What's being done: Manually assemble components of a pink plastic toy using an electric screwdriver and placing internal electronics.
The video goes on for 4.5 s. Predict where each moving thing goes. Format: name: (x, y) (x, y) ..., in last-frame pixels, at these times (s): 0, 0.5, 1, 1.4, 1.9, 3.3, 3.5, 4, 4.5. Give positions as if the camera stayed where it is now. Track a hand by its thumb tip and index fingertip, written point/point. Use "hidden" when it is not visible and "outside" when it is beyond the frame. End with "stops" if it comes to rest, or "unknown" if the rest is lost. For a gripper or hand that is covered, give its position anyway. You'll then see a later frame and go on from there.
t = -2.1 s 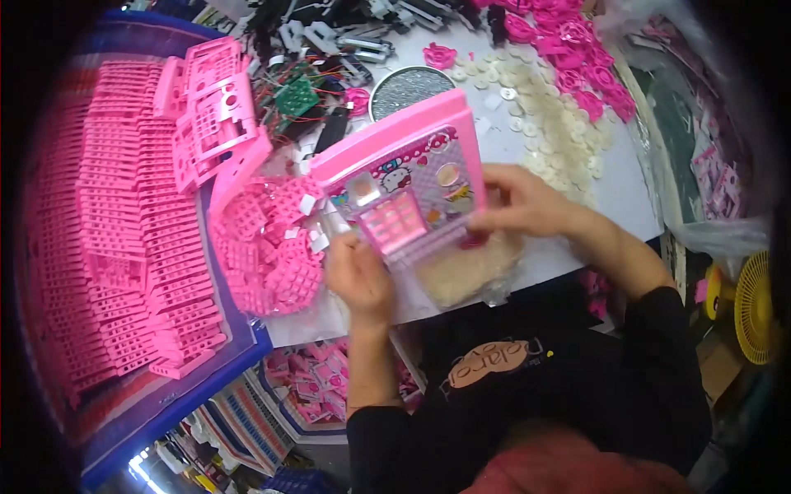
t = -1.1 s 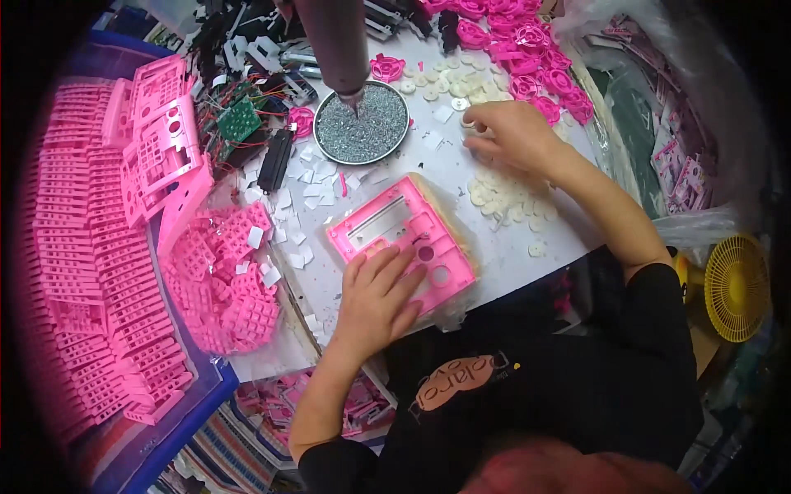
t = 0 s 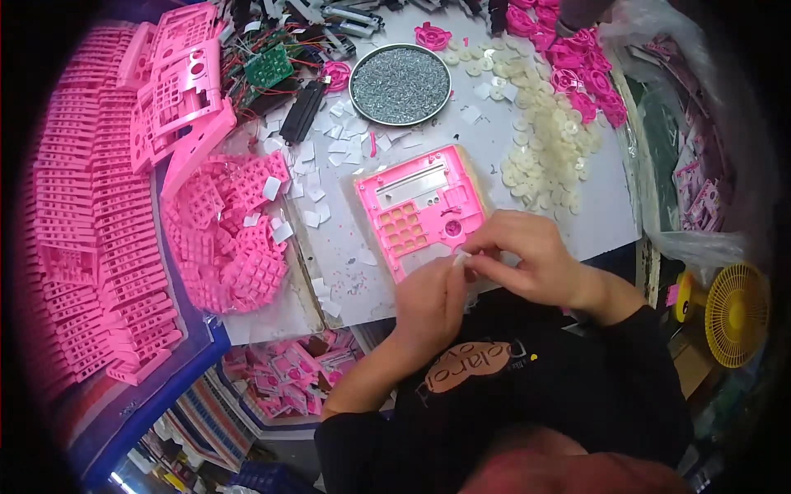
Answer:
dark electric screwdriver: (581, 12) (581, 12) (581, 12) (581, 12) (581, 12) (622, 187) (616, 214) (615, 187) (571, 206)
small white plastic disc: (462, 257) hidden hidden hidden hidden (454, 228) stops
left hand: (466, 274)/(468, 269) (441, 266)/(441, 237) (434, 259)/(435, 231) (402, 97)/(392, 94) (407, 90)/(393, 101) (456, 246)/(454, 242) (459, 248)/(455, 244) (453, 260)/(453, 234) (446, 260)/(449, 240)
right hand: (474, 262)/(471, 247) (460, 226)/(460, 215) (457, 221)/(457, 205) (460, 215)/(453, 194) (456, 221)/(448, 207) (524, 212)/(510, 141) (513, 269)/(512, 208) (538, 226)/(534, 175) (467, 240)/(478, 197)

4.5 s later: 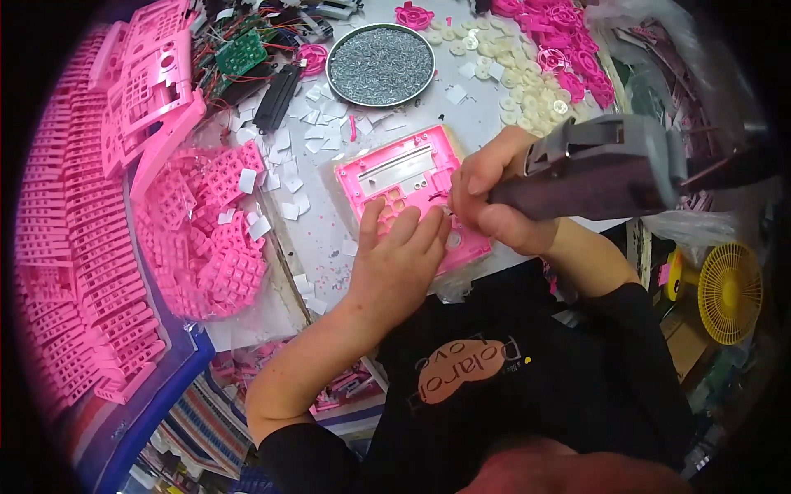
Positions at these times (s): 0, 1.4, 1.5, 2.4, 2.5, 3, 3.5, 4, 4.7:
dark electric screwdriver: (587, 183) outside outside stops
pink button keypad: hidden (304, 228) (309, 225) (431, 306) (397, 240) (379, 229) (392, 225) stops
brown and green circuit board with wires: (241, 54) (241, 54) (241, 54) (241, 54) (241, 54) (241, 54) (241, 54) (203, 50) (272, 224)
left hand: (436, 248)/(438, 227) (306, 221)/(291, 199) (324, 228)/(311, 208) (414, 329)/(400, 293) (395, 296)/(377, 266) (375, 291)/(366, 272) (209, 72)/(192, 78) (203, 28)/(188, 43) (295, 271)/(281, 260)
right hand: (464, 225)/(474, 178) (559, 57)/(593, 5) (568, 84)/(611, 31) (441, 282)/(433, 266) (407, 228)/(404, 212) (428, 278)/(375, 214) (434, 296)/(380, 232) (434, 235)/(397, 198) (291, 183)/(273, 165)

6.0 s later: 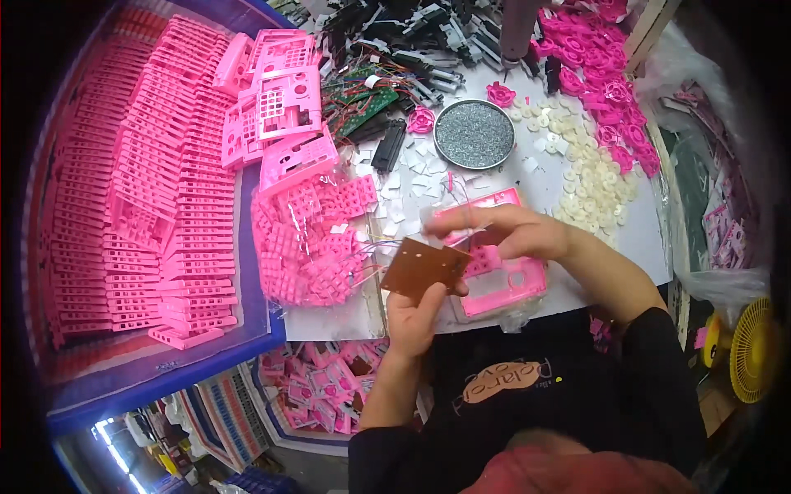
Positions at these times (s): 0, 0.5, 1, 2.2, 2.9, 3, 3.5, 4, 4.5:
brown and green circuit board with wires: (425, 270) (455, 307) (487, 308) (477, 262) (472, 251) (472, 247) (469, 253) (467, 253) (478, 251)
left hand: (441, 286)/(442, 254) (455, 324)/(462, 317) (484, 337)/(492, 321) (446, 294)/(439, 283) (480, 308)/(473, 278) (479, 301)/(474, 274) (478, 145)/(471, 141) (461, 113)/(451, 121) (478, 266)/(479, 262)
right hand: (467, 252)/(442, 238) (637, 293)/(624, 268) (500, 293)/(479, 278) (469, 247)/(468, 236) (491, 299)/(479, 263) (492, 294)/(477, 259) (489, 291)/(474, 261) (491, 290)/(473, 260) (686, 78)/(676, 40)

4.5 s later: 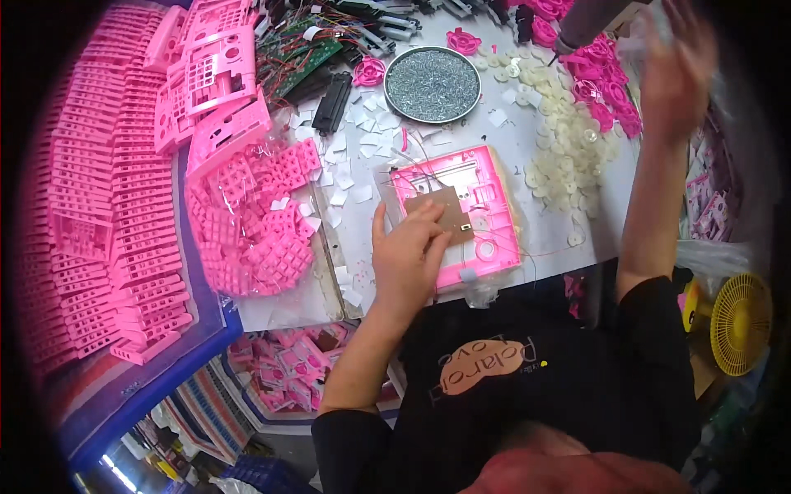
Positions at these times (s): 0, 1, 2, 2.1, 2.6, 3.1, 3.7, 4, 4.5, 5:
dark electric screwdriver: (591, 19) (565, 188) (614, 111) (612, 105) (620, 191) (580, 218) (548, 251) (589, 204) (524, 152) (515, 106)
left hand: (440, 234)/(441, 229) (460, 248)/(445, 228) (425, 93)/(415, 90) (417, 71)/(407, 75) (437, 242)/(435, 239) (440, 254)/(436, 255) (420, 252)/(409, 260) (435, 254)/(431, 251) (420, 257)/(410, 253) (473, 283)/(469, 269)

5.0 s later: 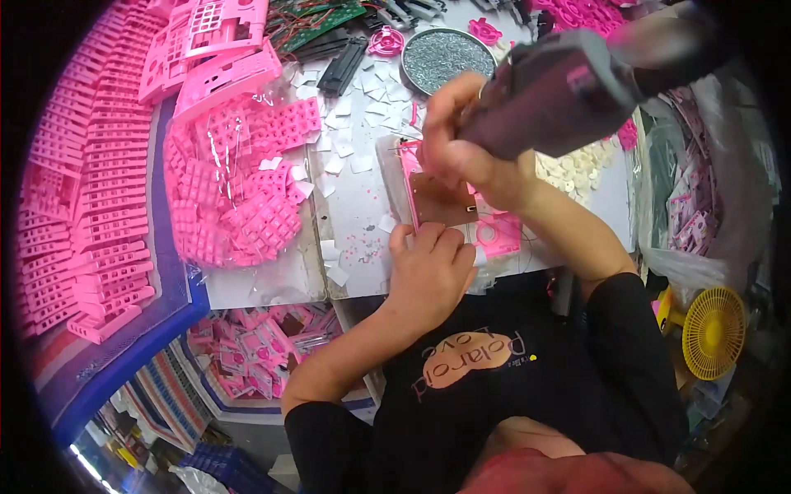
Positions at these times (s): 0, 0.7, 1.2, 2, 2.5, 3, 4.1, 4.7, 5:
dark electric screwdriver: (544, 99) (508, 64) stops
left hand: (469, 270)/(468, 255) (438, 238)/(436, 233) (441, 247)/(444, 238) (448, 244)/(446, 236) (427, 231)/(436, 217) (425, 226)/(425, 219) (438, 247)/(429, 231) (443, 240)/(434, 228) (437, 236)/(430, 229)
right hand: (430, 168)/(422, 116) (464, 226)/(461, 215) (467, 230)/(466, 223) (470, 242)/(468, 227) (459, 253)/(454, 241) (462, 257)/(454, 243) (469, 258)/(459, 243) (468, 257)/(464, 246) (465, 254)/(456, 242)

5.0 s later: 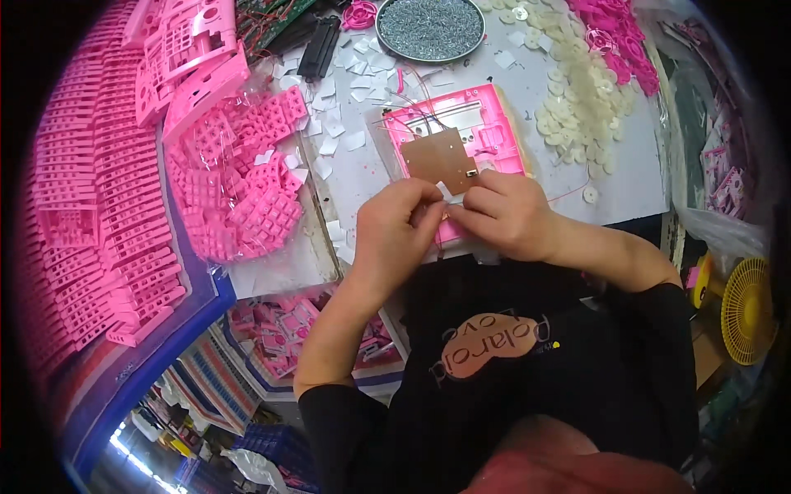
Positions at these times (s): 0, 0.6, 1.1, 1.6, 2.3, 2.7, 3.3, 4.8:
left hand: (442, 206)/(434, 199) (368, 214)/(355, 213) (397, 218)/(404, 230) (422, 196)/(415, 192) (342, 220)/(336, 170) (395, 219)/(372, 147) (485, 229)/(488, 220) (478, 250)/(507, 219)
right hand: (475, 223)/(463, 211) (488, 231)/(463, 217) (471, 228)/(442, 205) (471, 246)/(449, 221) (464, 244)/(435, 207) (491, 219)/(478, 184) (526, 220)/(522, 210) (527, 204)/(526, 198)

